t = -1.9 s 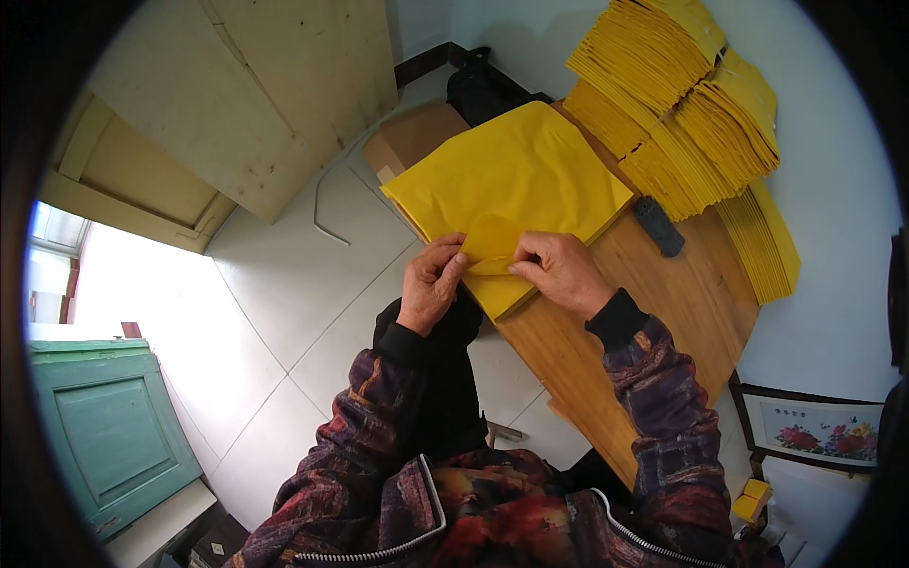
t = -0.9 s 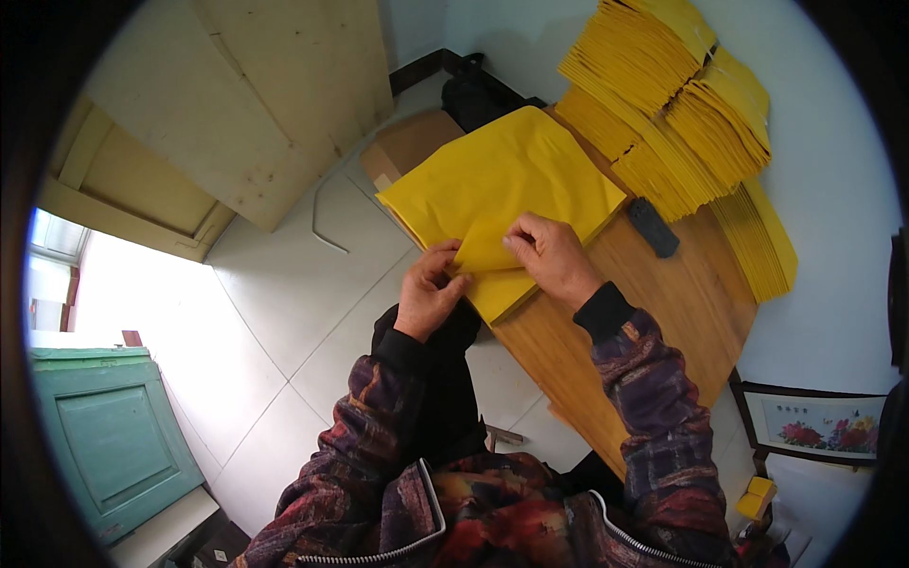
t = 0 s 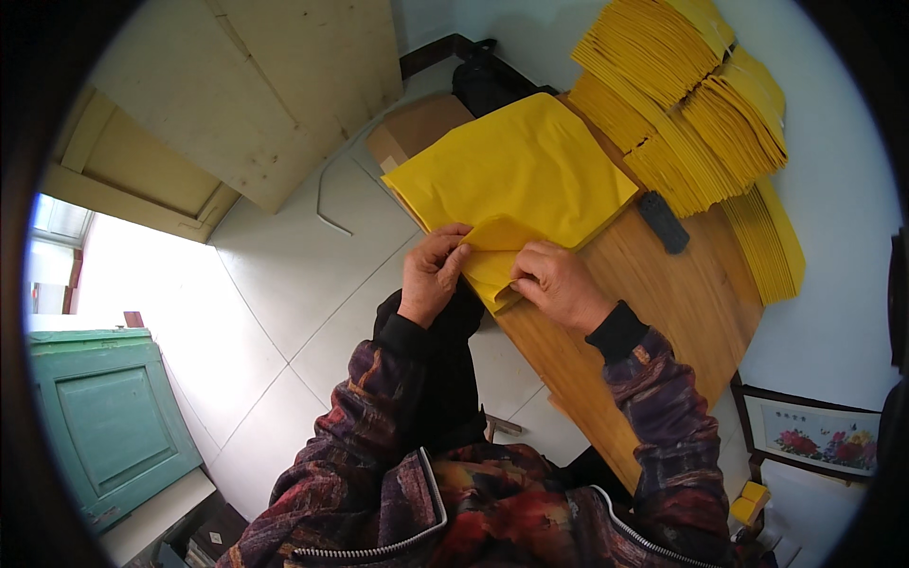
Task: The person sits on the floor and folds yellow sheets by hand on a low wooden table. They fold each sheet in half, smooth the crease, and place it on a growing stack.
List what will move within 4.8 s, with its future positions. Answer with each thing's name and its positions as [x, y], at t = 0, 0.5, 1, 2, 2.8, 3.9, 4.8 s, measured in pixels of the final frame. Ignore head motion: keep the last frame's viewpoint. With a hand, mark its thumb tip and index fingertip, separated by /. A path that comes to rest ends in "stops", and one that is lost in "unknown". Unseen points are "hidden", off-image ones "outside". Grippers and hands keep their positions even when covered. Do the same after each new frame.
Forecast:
right hand: [514, 281]/[523, 278] [516, 248]/[525, 246] [516, 296]/[515, 289] [513, 244]/[521, 240] [513, 289]/[517, 284] [666, 236]/[672, 234] [526, 291]/[528, 281]

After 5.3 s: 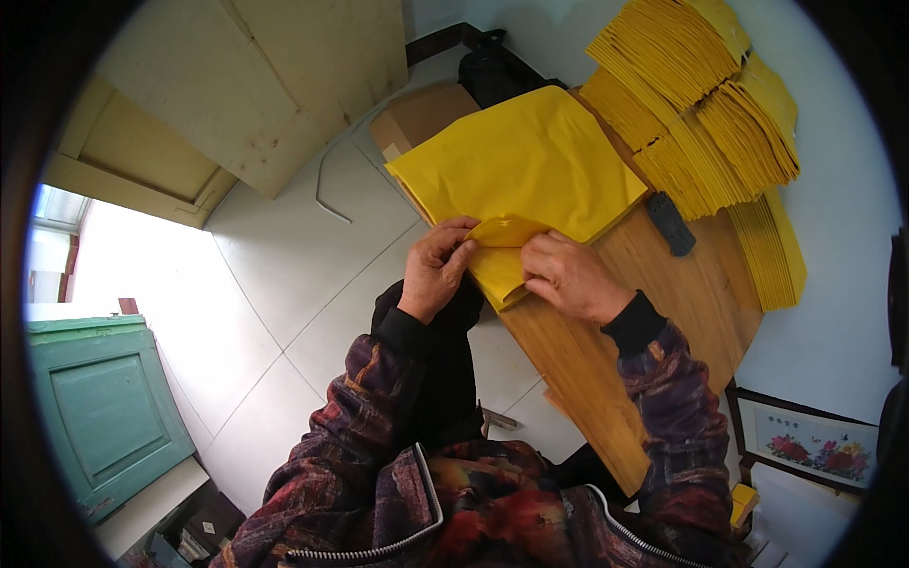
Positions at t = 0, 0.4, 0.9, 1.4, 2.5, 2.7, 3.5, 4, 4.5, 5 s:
right hand: [529, 283]/[532, 275] [530, 275]/[531, 269] [527, 275]/[529, 269] [522, 242]/[530, 240] [521, 278]/[528, 270] [520, 271]/[530, 265] [534, 288]/[530, 275] [526, 291]/[523, 283] [524, 276]/[529, 274] [520, 258]/[533, 252]

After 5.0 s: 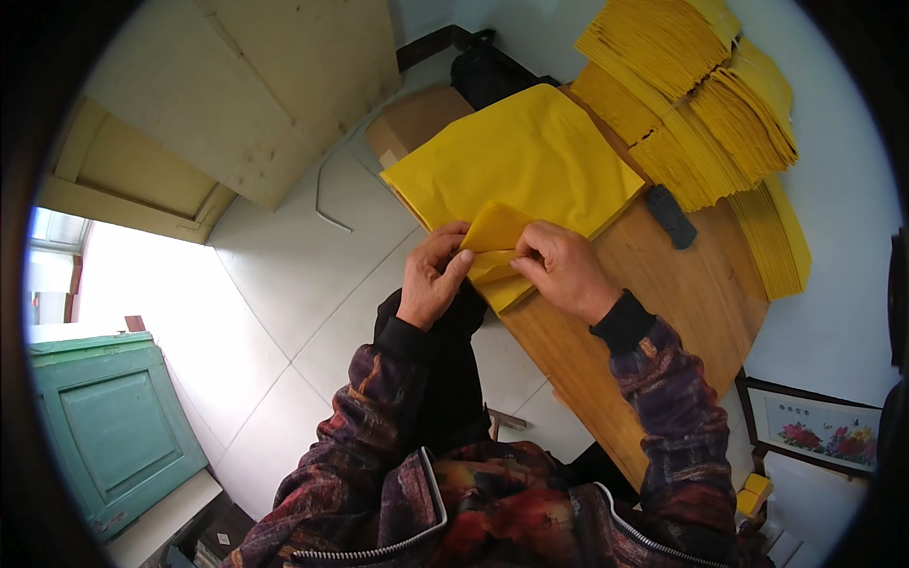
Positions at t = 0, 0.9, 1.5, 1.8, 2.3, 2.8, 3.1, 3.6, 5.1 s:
right hand: [519, 260]/[531, 254] [528, 294]/[524, 285] [521, 280]/[529, 275] [520, 263]/[531, 258] [529, 290]/[528, 279] [523, 286]/[526, 282] [522, 284]/[526, 278] [667, 236]/[674, 230] [524, 287]/[527, 280]

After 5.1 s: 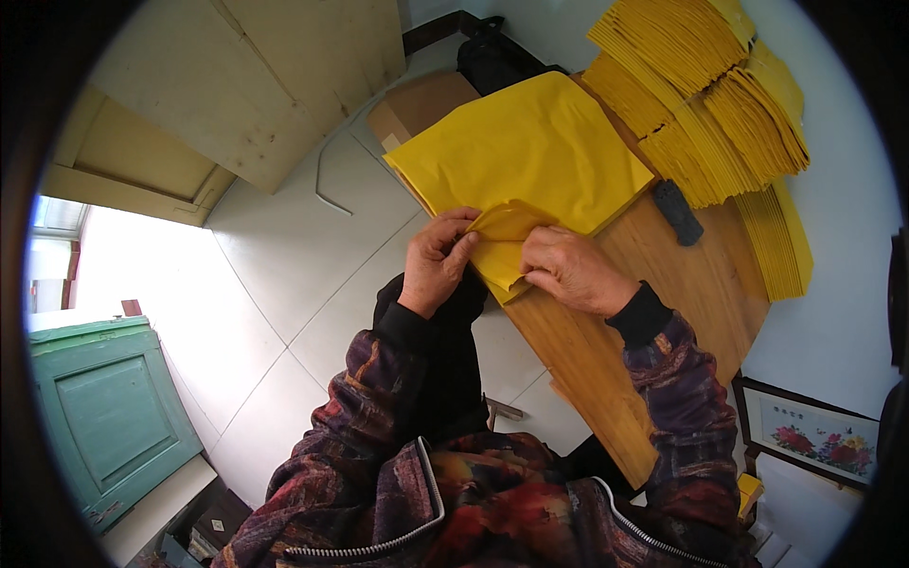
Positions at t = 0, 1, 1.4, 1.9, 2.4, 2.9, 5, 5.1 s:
right hand: [529, 276]/[532, 270] [533, 266]/[536, 263] [535, 223]/[541, 222] [535, 284]/[527, 272] [531, 269]/[536, 264] [529, 253]/[539, 250] [541, 278]/[538, 266] [540, 280]/[536, 269]

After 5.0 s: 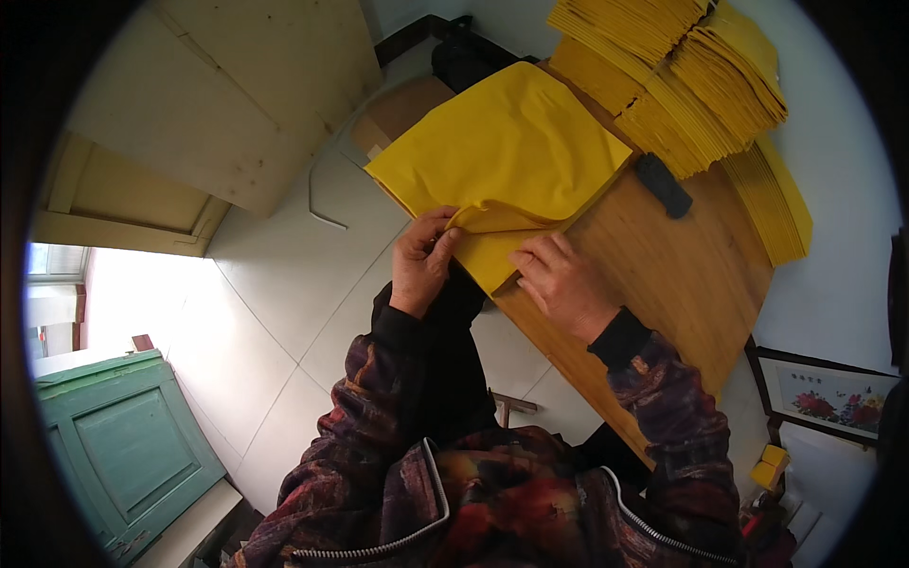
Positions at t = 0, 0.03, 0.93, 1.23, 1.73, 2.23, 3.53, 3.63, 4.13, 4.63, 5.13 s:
right hand: [528, 267]/[523, 255] [527, 269]/[522, 258] [518, 257]/[524, 251] [517, 251]/[526, 247] [513, 214]/[518, 211] [524, 276]/[518, 254] [601, 230]/[606, 223] [647, 212]/[656, 205] [664, 216]/[667, 207] [522, 268]/[513, 258] [516, 256]/[521, 250]

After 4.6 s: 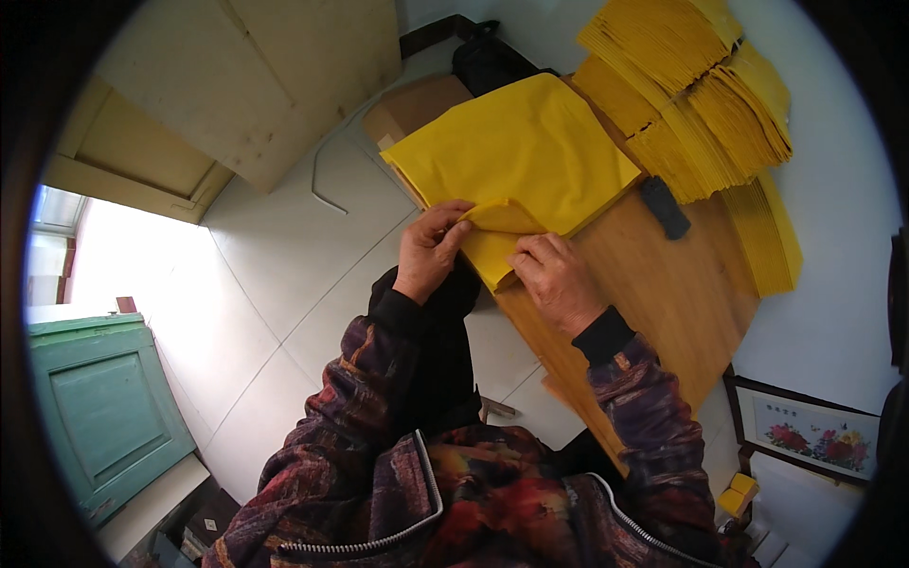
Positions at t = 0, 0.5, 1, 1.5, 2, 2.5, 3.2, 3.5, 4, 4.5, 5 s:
right hand: [524, 270]/[517, 259] [520, 256]/[527, 251] [519, 223]/[526, 220] [525, 271]/[517, 257] [523, 262]/[529, 257] [521, 242]/[531, 242] [525, 276]/[517, 262] [521, 269]/[516, 261] [519, 263]/[528, 257] [519, 231]/[529, 234] [522, 271]/[522, 262]

